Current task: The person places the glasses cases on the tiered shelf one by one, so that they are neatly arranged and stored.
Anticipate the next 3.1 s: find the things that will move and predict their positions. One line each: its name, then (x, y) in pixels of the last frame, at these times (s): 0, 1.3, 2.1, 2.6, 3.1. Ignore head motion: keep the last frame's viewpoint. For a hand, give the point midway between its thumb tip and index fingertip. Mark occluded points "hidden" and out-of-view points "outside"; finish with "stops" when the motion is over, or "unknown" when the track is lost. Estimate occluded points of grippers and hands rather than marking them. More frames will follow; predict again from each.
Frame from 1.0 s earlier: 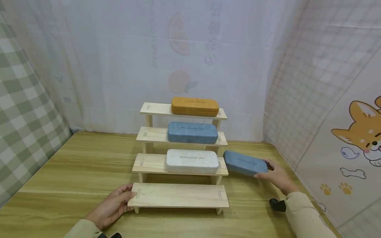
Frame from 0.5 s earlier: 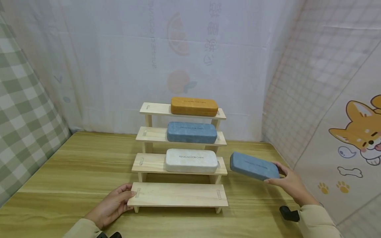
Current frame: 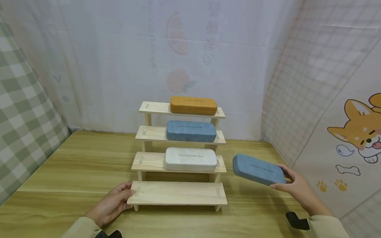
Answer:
blue glasses case: (259, 170) (224, 190) (199, 190) (191, 189) (189, 189)
right hand: (278, 174) (244, 191) (219, 191) (210, 190) (207, 190)

